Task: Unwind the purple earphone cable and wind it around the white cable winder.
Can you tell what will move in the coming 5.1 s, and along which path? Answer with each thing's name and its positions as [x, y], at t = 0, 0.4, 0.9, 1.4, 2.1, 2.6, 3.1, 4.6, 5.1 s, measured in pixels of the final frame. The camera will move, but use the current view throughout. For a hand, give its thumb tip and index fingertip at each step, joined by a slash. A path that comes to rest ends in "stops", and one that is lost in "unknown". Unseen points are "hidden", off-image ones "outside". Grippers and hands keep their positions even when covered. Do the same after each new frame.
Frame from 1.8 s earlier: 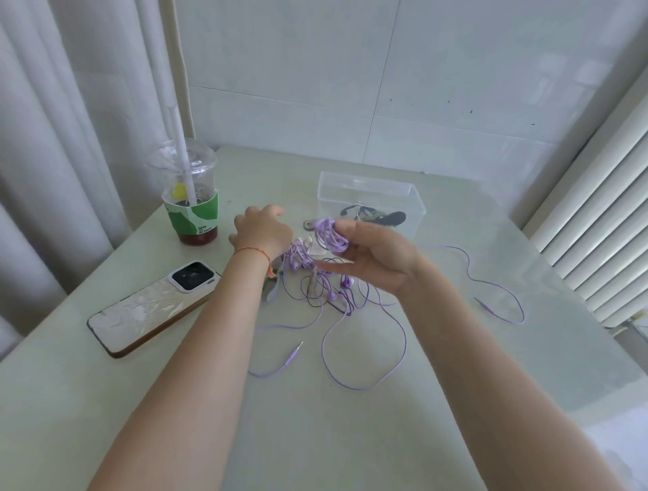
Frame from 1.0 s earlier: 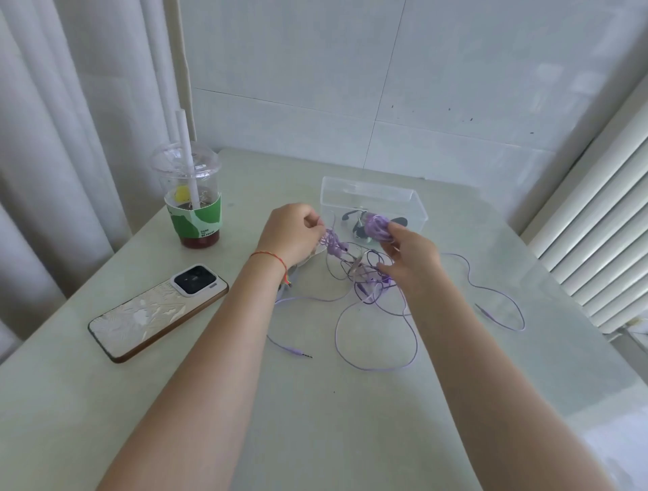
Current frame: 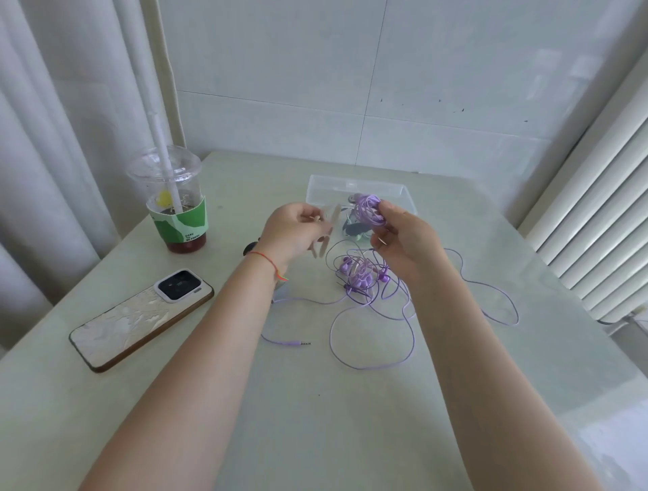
coiled light purple earphones: [367, 210] [365, 206] [371, 218] [379, 222] [381, 209] [378, 213] [395, 206] [373, 207] [362, 225]
white cable winder: [328, 229] [345, 231] [363, 244] [377, 259] [382, 250] [392, 245] [397, 240] [366, 230] [365, 228]
left hand: [329, 223]/[326, 220] [344, 222]/[344, 207] [359, 242]/[354, 231] [374, 263]/[387, 244] [391, 254]/[383, 242] [389, 261]/[379, 255] [398, 256]/[383, 229] [367, 237]/[364, 226] [357, 242]/[361, 221]
right hand: [377, 208]/[373, 207] [375, 201]/[360, 203] [379, 219]/[369, 222] [380, 223]/[377, 226] [383, 215]/[384, 217] [384, 215]/[380, 223] [398, 209]/[390, 210] [385, 197]/[379, 197] [373, 213]/[371, 211]

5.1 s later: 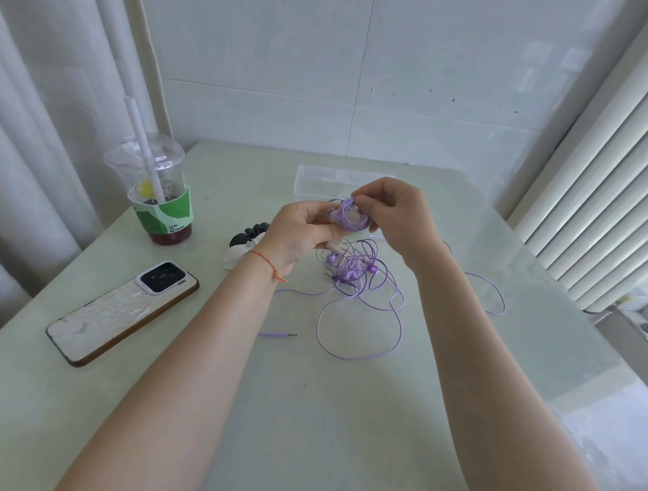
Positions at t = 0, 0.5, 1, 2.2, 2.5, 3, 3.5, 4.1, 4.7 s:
coiled light purple earphones: [349, 215] [349, 217] [350, 211] [347, 218] [343, 210] [347, 209] [341, 209] [333, 206] [338, 219]
white cable winder: [350, 217] [350, 218] [347, 213] [345, 216] [341, 210] [342, 210] [342, 207] [330, 202] [337, 222]
left hand: [344, 232]/[348, 211] [349, 228]/[342, 199] [348, 220]/[344, 186] [344, 221]/[341, 193] [340, 212]/[341, 203] [336, 214]/[356, 200] [327, 202]/[334, 199] [320, 196]/[320, 192] [325, 203]/[330, 201]
right hand: [360, 203]/[357, 200] [357, 207]/[356, 207] [360, 202]/[348, 197] [353, 206]/[349, 206] [355, 199]/[349, 196] [366, 203]/[352, 193] [359, 205]/[344, 196] [346, 197]/[347, 211] [351, 227]/[348, 222]

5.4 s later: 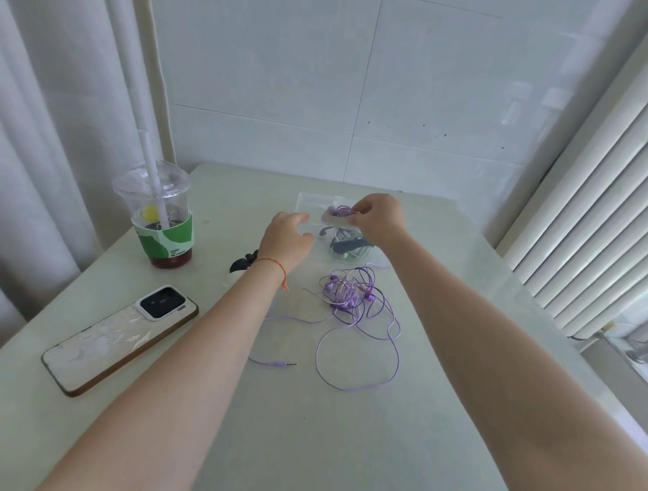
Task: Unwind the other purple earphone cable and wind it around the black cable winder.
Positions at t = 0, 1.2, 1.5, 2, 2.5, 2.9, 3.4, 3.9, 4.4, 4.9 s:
coiled light purple earphones: [341, 214] [332, 245] stops
white cable winder: [338, 219] hidden hidden [339, 252] stops
dark purple earphones: [358, 304] [366, 274] [364, 273] [361, 279] [348, 291] [377, 278] [388, 298] [383, 248] [379, 287] [362, 286]
loose light purple earphones: [344, 300] [335, 292] [329, 298] [313, 293] [322, 304] [321, 295] [327, 305] [313, 302] stops
left hand: [304, 234]/[306, 214] [310, 264]/[310, 273] [341, 258]/[348, 248] [284, 244]/[296, 238] [337, 245]/[344, 243] [292, 255]/[316, 248] [342, 261]/[347, 261] [295, 231]/[292, 240] [319, 239]/[320, 255] [351, 254]/[336, 270]
right hand: [356, 216]/[353, 213] [372, 247]/[370, 248] [360, 237]/[359, 241] [402, 244]/[395, 239] [353, 250]/[348, 248] [379, 232]/[374, 232] [373, 246]/[362, 235] [423, 227]/[404, 230] [414, 242]/[392, 231] [353, 254]/[352, 257]

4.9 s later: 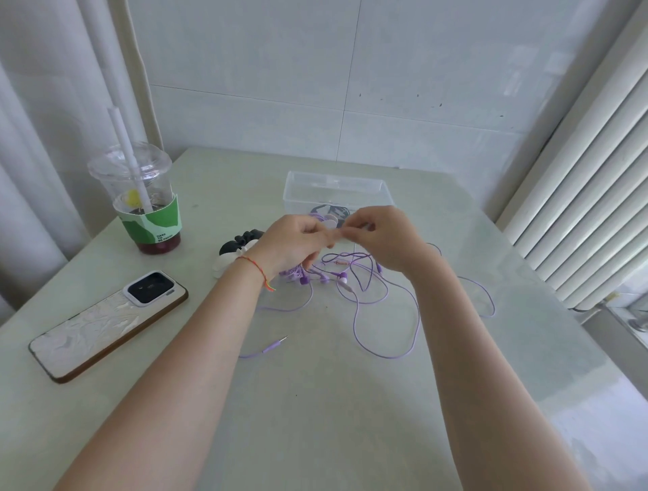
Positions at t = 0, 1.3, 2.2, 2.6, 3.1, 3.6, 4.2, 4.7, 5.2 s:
dark purple earphones: [352, 262] [365, 274] [358, 263] [364, 264] [358, 273] [351, 257] [357, 267] stops
left hand: [341, 230]/[327, 247] [292, 216]/[304, 216] [297, 182]/[321, 215] [323, 252]/[326, 259] [349, 247]/[362, 212] [308, 226]/[312, 234] [302, 250]/[309, 233] [321, 241]/[322, 247] [326, 232]/[328, 239]
right hand: [343, 230]/[343, 234] [354, 238]/[357, 252] [353, 220]/[364, 249] [363, 207]/[377, 229] [346, 221]/[346, 243] [390, 179]/[378, 191] [368, 223]/[351, 226] [386, 206]/[376, 199] [372, 225]/[354, 224]

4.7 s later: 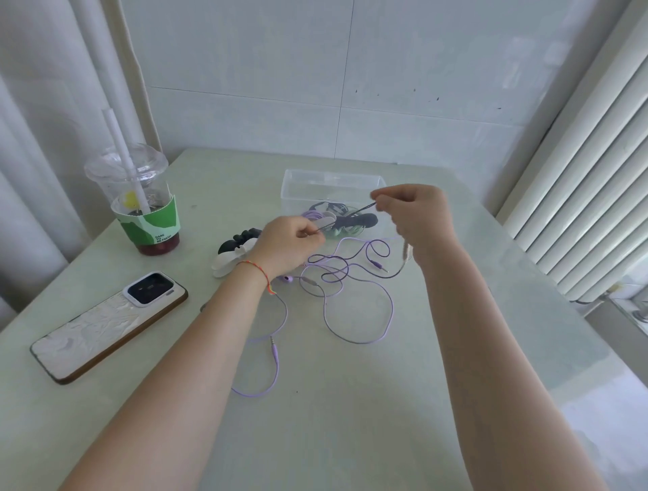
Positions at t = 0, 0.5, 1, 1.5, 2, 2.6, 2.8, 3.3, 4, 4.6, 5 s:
dark purple earphones: [355, 258] [356, 263] [341, 268] [342, 256] [351, 272] [367, 269] [361, 276] [359, 256] [337, 277] [365, 266] [363, 266]
left hand: [319, 238]/[320, 244] [323, 229]/[326, 236] [318, 247]/[331, 247] [301, 228]/[313, 235] [357, 238]/[355, 242] [301, 219]/[306, 216] [347, 237]/[354, 217] [286, 206]/[282, 220] [332, 212]/[327, 232] [299, 216]/[301, 222] [336, 209]/[339, 216]
right hand: [384, 202]/[373, 194] [370, 221]/[352, 220] [346, 257]/[340, 258] [354, 234]/[353, 238] [341, 247]/[344, 256] [373, 209]/[368, 220] [346, 222]/[345, 232] [432, 224]/[422, 228] [316, 247]/[334, 260] [427, 211]/[419, 204] [349, 215]/[331, 204]

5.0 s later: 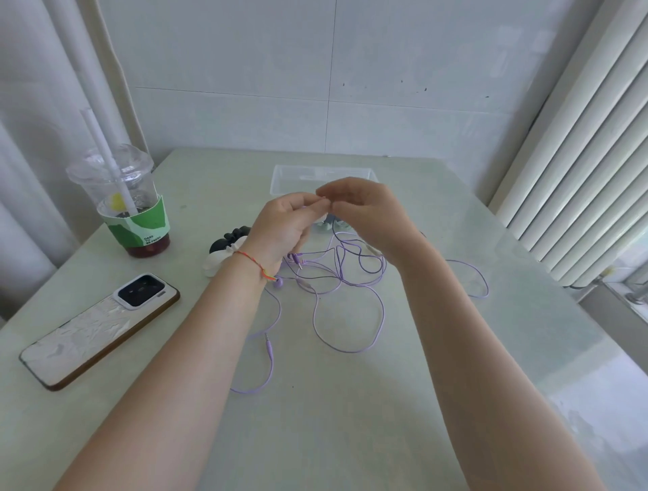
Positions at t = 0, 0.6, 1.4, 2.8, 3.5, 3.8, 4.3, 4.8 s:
dark purple earphones: [354, 258] [358, 257] [357, 265] [354, 262] [340, 247] [337, 240] [342, 243] [308, 226]
left hand: [325, 202]/[328, 209] [337, 215]/[357, 214] [308, 215]/[318, 205] [325, 217]/[337, 210] [322, 208]/[337, 212] [330, 216]/[347, 223] [328, 206]/[342, 209] [288, 182]/[301, 177]
right hand: [338, 208]/[320, 197] [368, 189]/[361, 191] [319, 225]/[322, 238] [333, 224]/[328, 231] [334, 209]/[330, 208] [341, 207]/[336, 204] [342, 200]/[331, 203] [323, 259]/[316, 275]

